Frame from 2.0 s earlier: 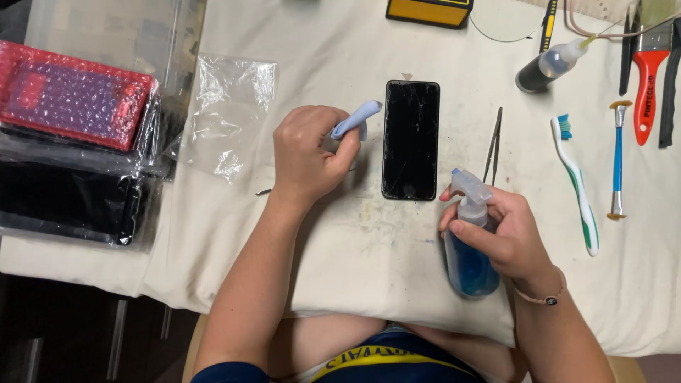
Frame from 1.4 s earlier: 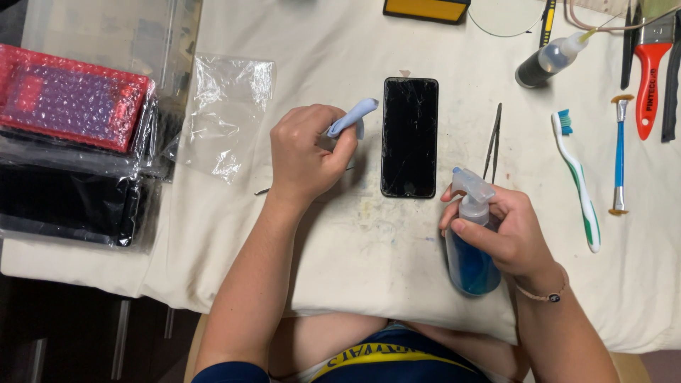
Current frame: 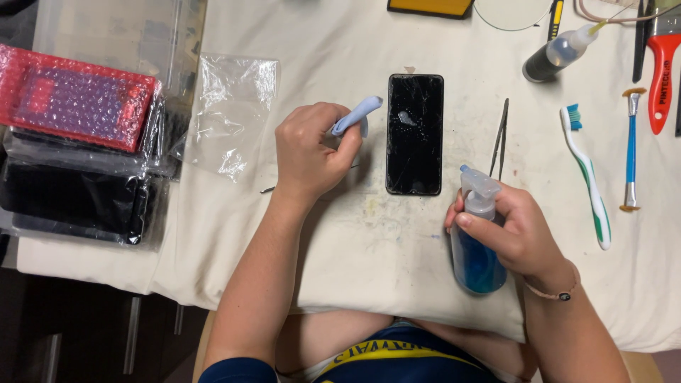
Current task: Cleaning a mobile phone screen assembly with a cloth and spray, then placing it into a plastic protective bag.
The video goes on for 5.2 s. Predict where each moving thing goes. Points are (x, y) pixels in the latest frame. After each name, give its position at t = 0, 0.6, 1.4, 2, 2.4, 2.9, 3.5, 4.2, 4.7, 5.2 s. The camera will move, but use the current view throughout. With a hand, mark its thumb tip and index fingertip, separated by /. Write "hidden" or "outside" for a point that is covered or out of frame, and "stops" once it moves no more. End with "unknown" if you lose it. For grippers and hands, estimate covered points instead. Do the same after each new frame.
spray bottle with blue liquid: (478, 236) (475, 232) (607, 156) (599, 168) stops
small light blue cloth: (356, 115) (360, 114) (347, 136) (388, 147) (429, 179) (452, 160) (437, 146) (425, 168) (424, 179) (403, 162)
left hand: (353, 122)/(350, 128) (357, 122)/(352, 125) (381, 136)/(319, 153) (379, 136)/(370, 139) (428, 182)/(416, 175) (394, 174)/(385, 133) (392, 210)/(374, 115) (392, 211)/(375, 114) (398, 202)/(380, 116) (399, 188)/(381, 111)
right hand: (456, 220)/(453, 214) (457, 206)/(445, 203) (608, 129)/outside (455, 207)/(519, 154) (434, 189)/(437, 190) (444, 160)/(449, 154) (442, 157)/(434, 151) (429, 173)/(425, 169) (430, 180)/(423, 180) (411, 169)/(403, 163)

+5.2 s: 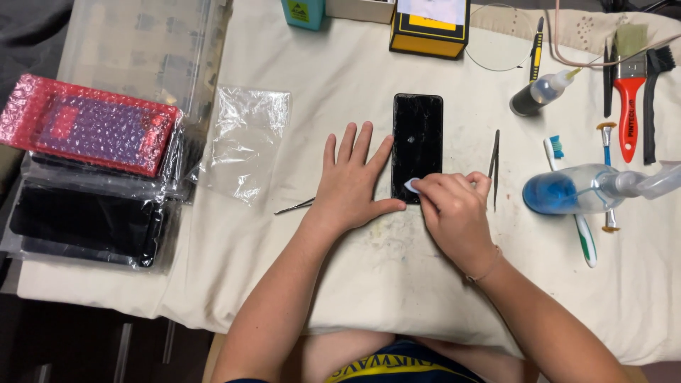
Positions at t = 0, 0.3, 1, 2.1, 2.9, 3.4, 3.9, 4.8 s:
small light blue cloth: (412, 185) (412, 173) (405, 197) (400, 174) (423, 141) (399, 154) (403, 109) (404, 100)
right hand: (419, 191)/(412, 186) (424, 179)/(412, 177) (416, 203)/(402, 201) (408, 182)/(398, 178) (446, 153)/(416, 147) (408, 161)/(396, 160) (410, 115)/(398, 116) (415, 111)/(398, 105)

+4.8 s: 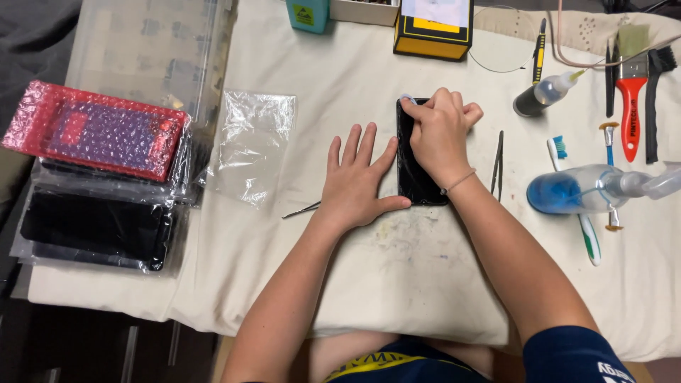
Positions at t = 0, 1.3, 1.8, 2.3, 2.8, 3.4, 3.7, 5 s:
small light blue cloth: (406, 100) (393, 114) (433, 95) (435, 143) (435, 194) (444, 192) (441, 164) (426, 109)
cracked black phone screen: (410, 152) (414, 153) (417, 151) (420, 150) (421, 149) (421, 146) (420, 143) (424, 150)
right hand: (418, 110)/(401, 104) (393, 128)/(384, 119) (437, 105)/(427, 100) (442, 158)/(431, 151) (443, 205)/(428, 202) (420, 215)/(411, 194) (422, 192)/(410, 161) (396, 138)/(390, 102)

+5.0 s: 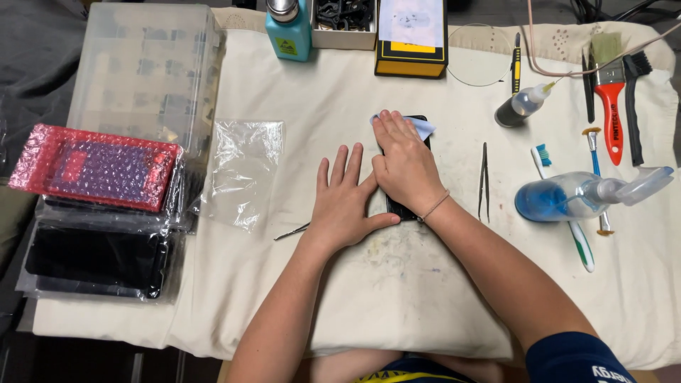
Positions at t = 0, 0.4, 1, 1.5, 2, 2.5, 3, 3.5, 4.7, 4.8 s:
small light blue cloth: (410, 126) (408, 146) (410, 202) (415, 214) (431, 209) (438, 198) (413, 180) (403, 126) (432, 212) (441, 188)
left hand: (405, 221)/(383, 163) (401, 229)/(374, 156) (386, 225)/(365, 152) (380, 222)/(367, 155) (380, 223)/(368, 155) (376, 195)/(364, 188) (359, 168)/(351, 176) (361, 168)/(350, 171) (400, 233)/(372, 153) (400, 230)/(373, 153)
right hand: (383, 156)/(375, 121) (388, 176)/(375, 143) (395, 241)/(376, 202) (403, 253)/(382, 214) (414, 247)/(404, 205) (411, 239)/(407, 190) (392, 222)/(377, 178) (379, 157)/(367, 122) (418, 258)/(395, 210) (426, 230)/(408, 183)

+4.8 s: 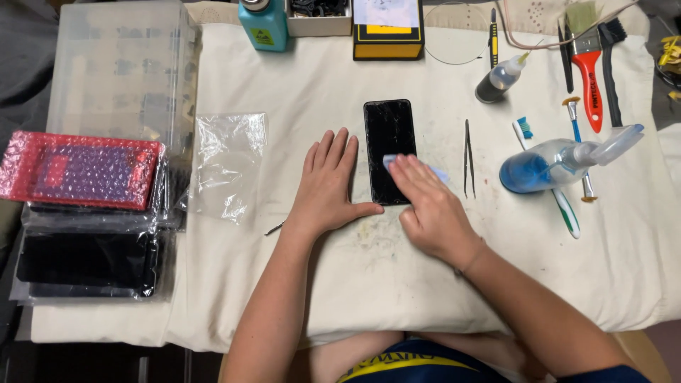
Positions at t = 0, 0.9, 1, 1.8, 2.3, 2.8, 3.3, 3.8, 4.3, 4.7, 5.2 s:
small light blue cloth: (419, 168) (398, 95) (398, 95) (393, 94) (418, 112) (404, 99) (381, 102) (363, 118) (359, 106) (361, 116) (362, 140)
cracked black phone screen: (390, 151) (390, 151) (390, 151) (390, 151) (386, 145) (388, 156) (381, 153) (378, 154) (378, 158) (378, 157) (383, 153)
left hand: (385, 214)/(353, 139) (358, 158)/(345, 164) (357, 159)/(345, 170) (391, 208)/(356, 136) (392, 210)/(360, 130) (392, 217)/(360, 145) (391, 212)/(355, 143) (390, 213)/(355, 142) (389, 218)/(349, 140) (391, 218)/(350, 139) (387, 222)/(350, 139)
right hand: (411, 212)/(390, 167) outside outside (397, 120)/(402, 94) (400, 153)/(409, 129) (418, 111)/(416, 103) (385, 130)/(380, 105) (388, 144)/(360, 124) (382, 129)/(358, 111) (385, 141)/(359, 122) (388, 164)/(362, 147)

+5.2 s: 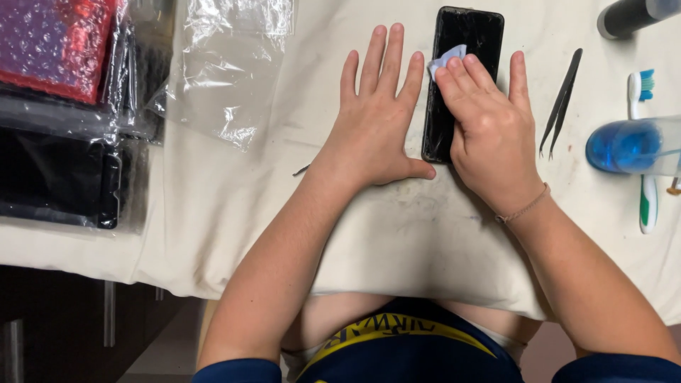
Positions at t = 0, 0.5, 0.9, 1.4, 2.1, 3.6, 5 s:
small light blue cloth: (446, 60) (436, 126) (438, 141) (463, 156) (463, 103) (483, 21) (469, 140)
left hand: (435, 179)/(419, 54) (436, 168)/(417, 54) (440, 161)/(426, 55) (435, 173)/(433, 58) (437, 171)/(434, 57) stops
right hand: (468, 103)/(438, 70) (446, 163)/(425, 137) (448, 173)/(426, 154) (454, 170)/(443, 159) (478, 105)/(442, 99) (499, 36)/(464, 12) (491, 148)/(446, 133)

